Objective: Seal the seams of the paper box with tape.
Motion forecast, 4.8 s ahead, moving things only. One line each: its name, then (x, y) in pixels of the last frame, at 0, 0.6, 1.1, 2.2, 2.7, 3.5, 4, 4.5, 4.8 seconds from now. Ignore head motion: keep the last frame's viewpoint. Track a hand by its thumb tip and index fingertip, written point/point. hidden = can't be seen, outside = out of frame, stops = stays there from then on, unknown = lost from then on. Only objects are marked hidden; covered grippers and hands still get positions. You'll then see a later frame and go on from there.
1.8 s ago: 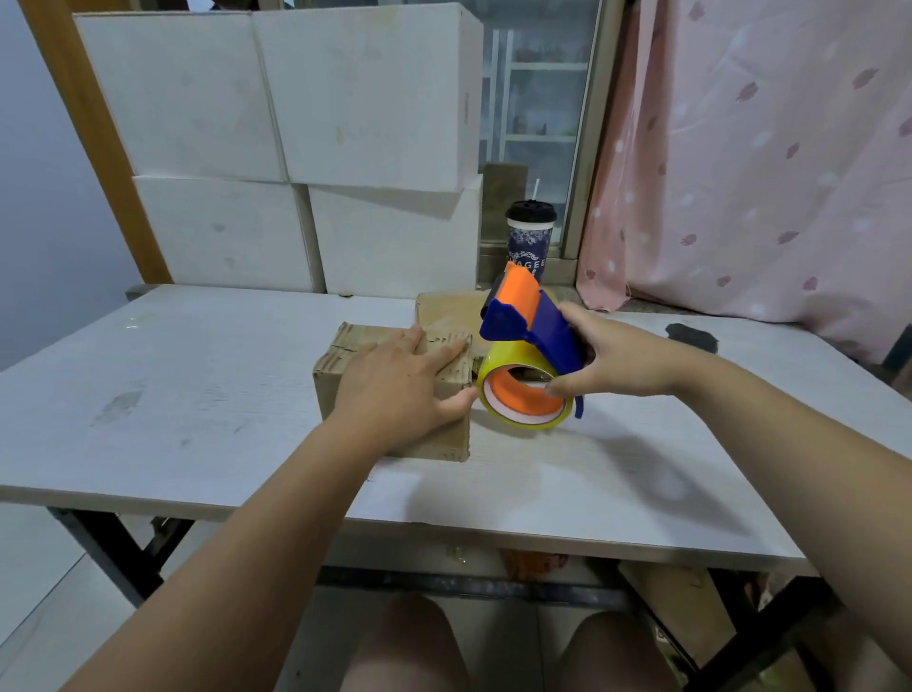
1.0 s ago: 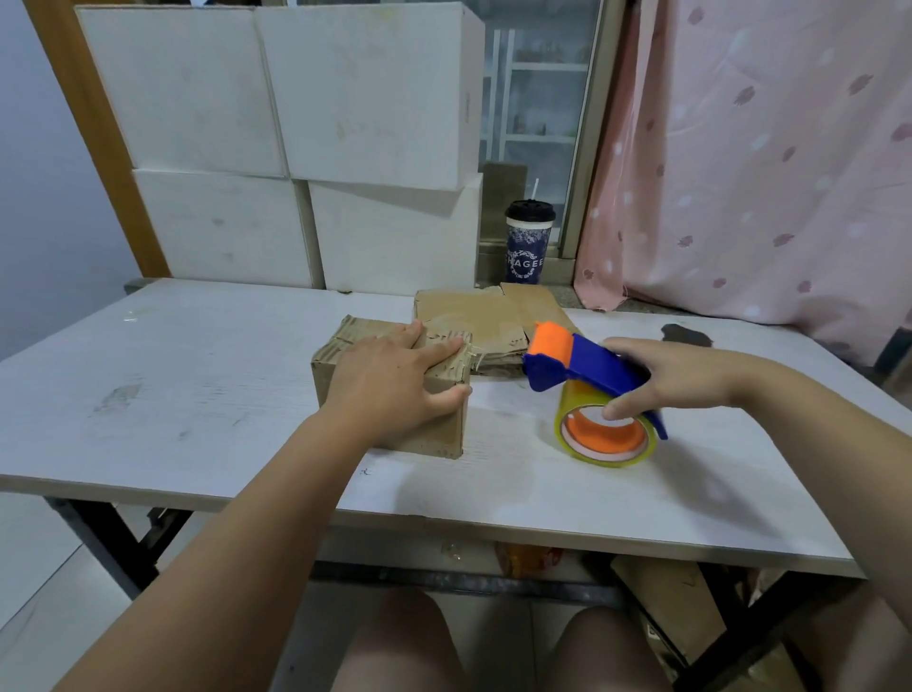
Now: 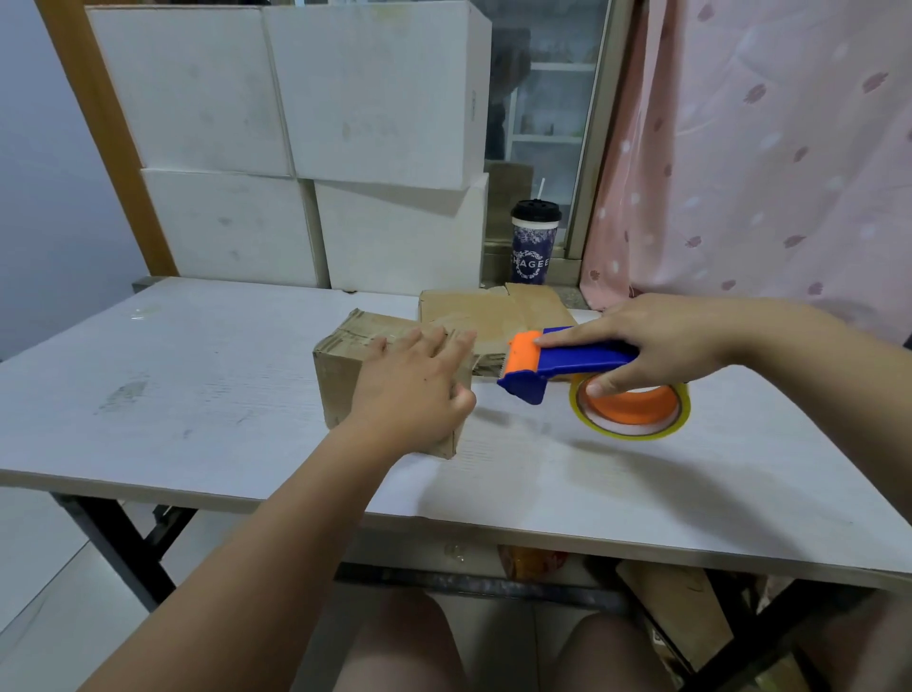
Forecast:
small brown cardboard box: (392, 380) (392, 377) (391, 375) (393, 370) (395, 368) (403, 356) (405, 354) (404, 358) (399, 359)
blue and orange tape dispenser with yellowish tape roll: (606, 381) (571, 381) (560, 368) (557, 381) (560, 371) (578, 411) (576, 416) (595, 413) (611, 406)
left hand: (456, 378)/(467, 326) (499, 401)/(474, 322) (470, 390)/(468, 363) (469, 401)/(468, 366) (477, 408)/(469, 370) (494, 411)/(484, 368) (482, 378)/(495, 340) (484, 375)/(489, 335) (467, 390)/(456, 387)
right hand: (574, 382)/(525, 331) (517, 382)/(489, 352) (499, 366)/(482, 355) (498, 363)/(504, 360) (490, 358)/(523, 365) (537, 373)/(563, 406) (556, 374)/(516, 402) (577, 374)/(535, 397) (577, 344)/(542, 366)

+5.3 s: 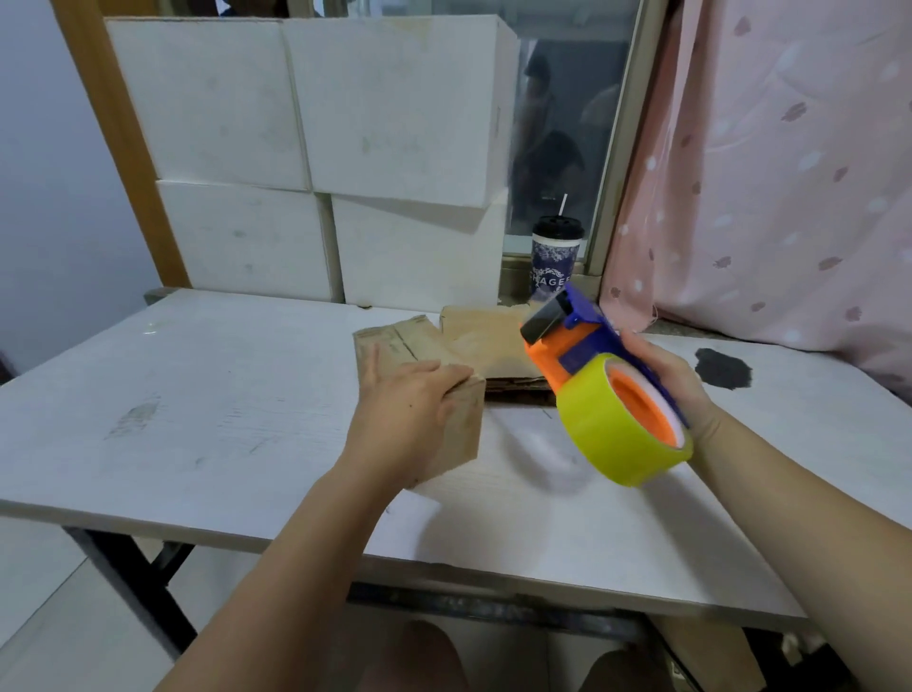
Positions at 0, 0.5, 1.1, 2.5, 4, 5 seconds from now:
small brown cardboard box: (419, 397) (389, 379) stops
blue and orange tape dispenser with yellowish tape roll: (607, 390) (503, 333) (432, 316) (413, 312) (415, 310) (421, 309)
left hand: (452, 374)/(474, 355) (400, 348)/(416, 331) (382, 300)/(400, 306) (328, 368)/(335, 366) (337, 388)/(343, 396) (353, 401)/(351, 409)
right hand: (630, 338)/(578, 342) (504, 272)/(493, 316) (412, 255)/(404, 263) (399, 323)/(394, 249) (409, 303)/(398, 261) (420, 303)/(414, 262)

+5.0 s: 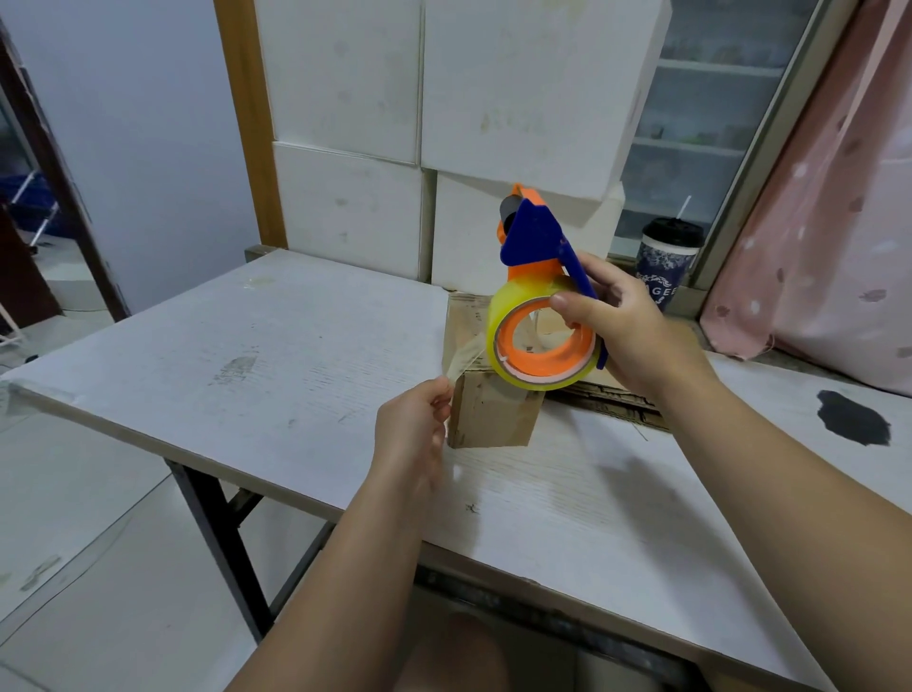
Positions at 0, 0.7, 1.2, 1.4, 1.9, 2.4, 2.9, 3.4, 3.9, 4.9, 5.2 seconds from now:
blue and orange tape dispenser with yellowish tape roll: (543, 304) (538, 302) (536, 301) (534, 306) (551, 315) (584, 328) (602, 355) (595, 360) (600, 354) (589, 366) (620, 362)
left hand: (447, 388)/(448, 397) (426, 403)/(421, 378) (503, 376)/(473, 328) (485, 374)/(473, 342) (466, 404)/(471, 355) (454, 411)/(468, 358) (453, 409)/(469, 358) (512, 385)/(488, 373) (503, 394)/(500, 375) (492, 365)/(513, 341) (488, 366)/(517, 342)
right hand: (547, 298)/(541, 252) (538, 294)/(538, 250) (535, 301)/(533, 250) (530, 306)/(528, 257) (537, 318)/(517, 262) (563, 333)/(533, 266) (599, 358)/(575, 298) (589, 367)/(567, 307) (588, 361)/(571, 295) (588, 378)/(563, 306) (620, 375)/(598, 307)

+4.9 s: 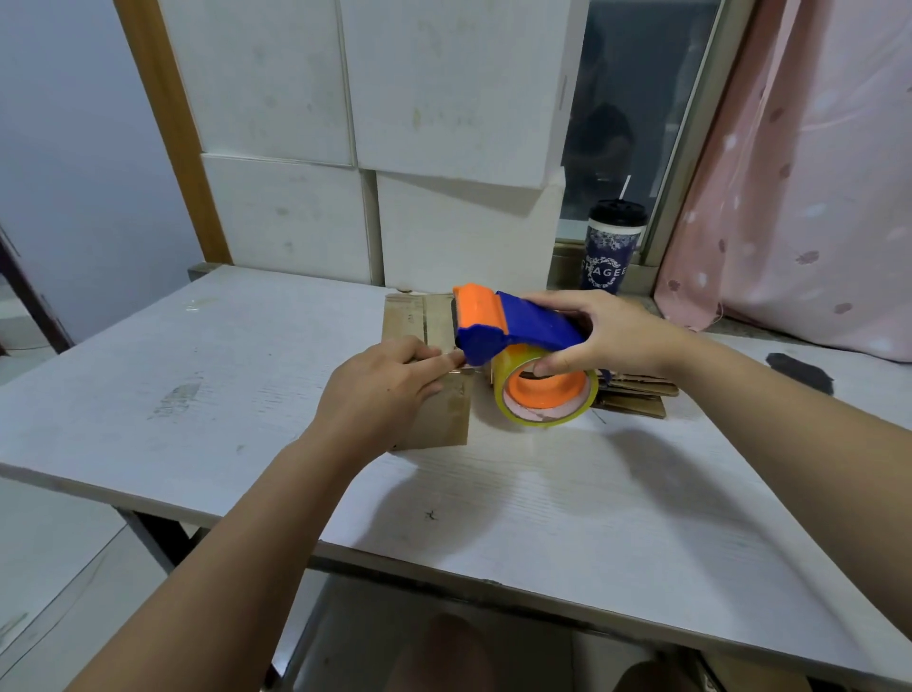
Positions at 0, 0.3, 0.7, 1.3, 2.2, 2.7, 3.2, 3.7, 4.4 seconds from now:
blue and orange tape dispenser with yellowish tape roll: (533, 360) (560, 353) (582, 370) (594, 381) (587, 361) (576, 346) (578, 374) (582, 439) (583, 429)
left hand: (438, 368)/(459, 341) (434, 370)/(462, 342) (432, 367)/(460, 341) (435, 365)/(461, 343) (462, 382)/(462, 353) (490, 376)/(478, 338) (502, 426)/(485, 388) (499, 404)/(478, 359) (474, 352)/(479, 365)
right hand: (531, 373)/(504, 300) (561, 367)/(535, 299) (576, 383)/(548, 309) (573, 401)/(547, 323) (527, 356)/(502, 320) (492, 346)/(492, 328) (503, 374)/(518, 366) (569, 398)/(558, 428) (574, 379)/(533, 401)

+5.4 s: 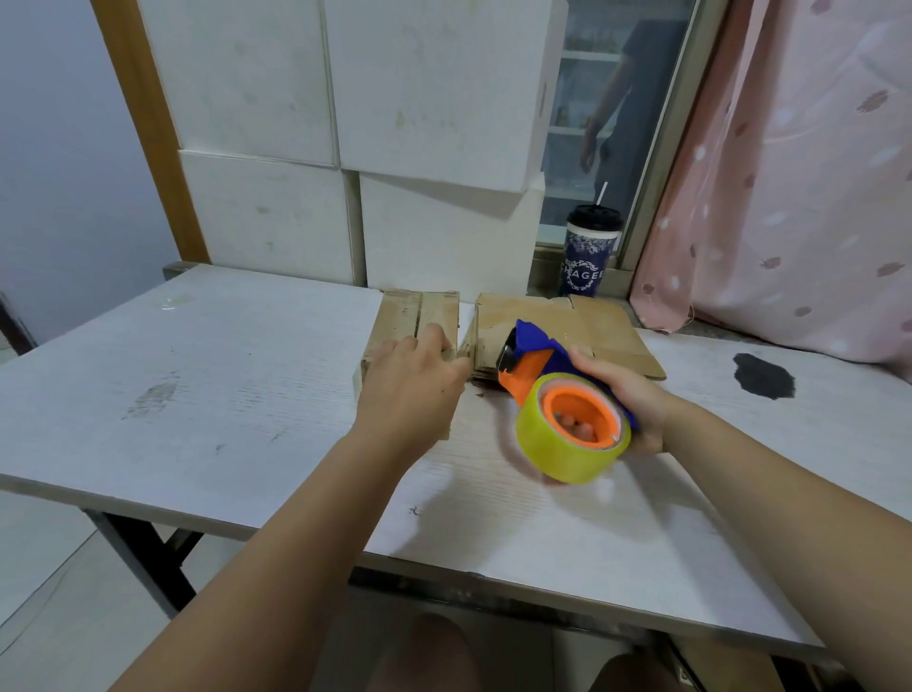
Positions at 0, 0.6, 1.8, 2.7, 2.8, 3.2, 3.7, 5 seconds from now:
small brown cardboard box: (409, 364) (409, 366) (411, 366) (410, 364) (411, 364) (409, 366) (410, 365) (384, 368)
blue and orange tape dispenser with yellowish tape roll: (566, 407) (568, 435) (546, 440) stops
left hand: (435, 394)/(437, 391) (449, 368)/(463, 312) (375, 368)/(374, 374) (371, 372)/(382, 352) (368, 372)/(384, 338) (408, 353)/(415, 347) (393, 370)/(411, 351) (391, 376)/(387, 328)
right hand: (563, 353)/(544, 401) (541, 382)/(548, 413) (470, 362)/(442, 340) (445, 372)/(441, 343) (444, 371)/(441, 342) (432, 354)/(437, 349) (432, 366)/(441, 351) (407, 412)/(396, 352)

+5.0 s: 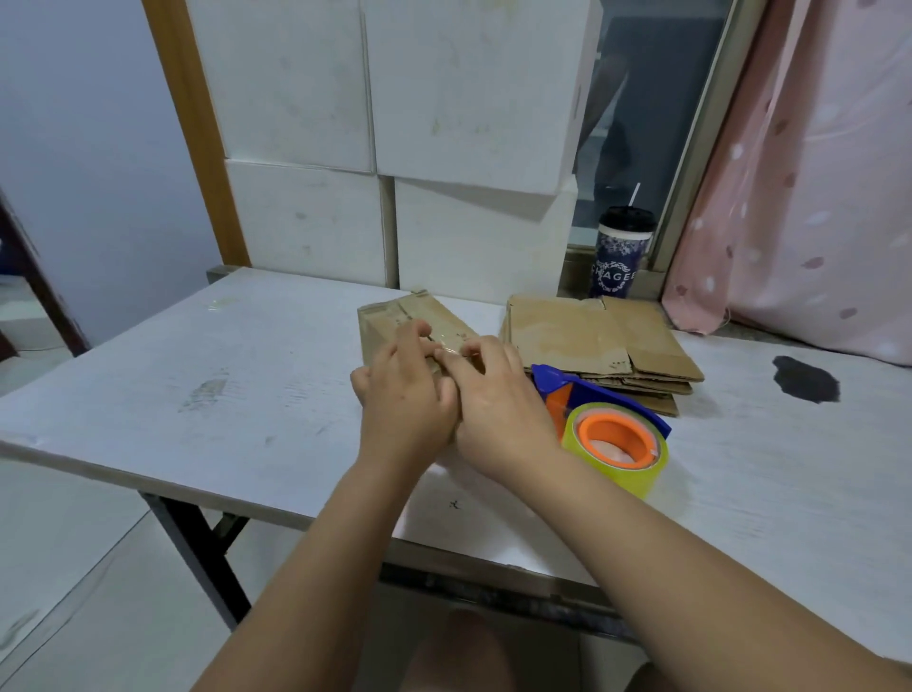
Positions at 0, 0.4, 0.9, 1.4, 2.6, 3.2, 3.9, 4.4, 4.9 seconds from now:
small brown cardboard box: (428, 365) (407, 375) (443, 385) (451, 371) (443, 366) stops
blue and orange tape dispenser with yellowish tape roll: (604, 432) (604, 432) (604, 432) (620, 439) (536, 281) (454, 296) (442, 308) stops
left hand: (435, 374)/(430, 327) (360, 349)/(368, 340) (448, 395)/(440, 354) (459, 394)/(444, 363) (438, 350)/(441, 344) (427, 263)/(426, 285) (405, 302)/(405, 298) (393, 319)/(388, 312) (378, 324)/(379, 316)
right hand: (448, 408)/(438, 350) (486, 361)/(458, 334) (575, 365)/(575, 368) (622, 433)/(611, 434) (568, 253)/(543, 250) (484, 256)/(464, 227) (463, 276)/(459, 236) (473, 287)/(464, 230) (479, 277)/(474, 226)

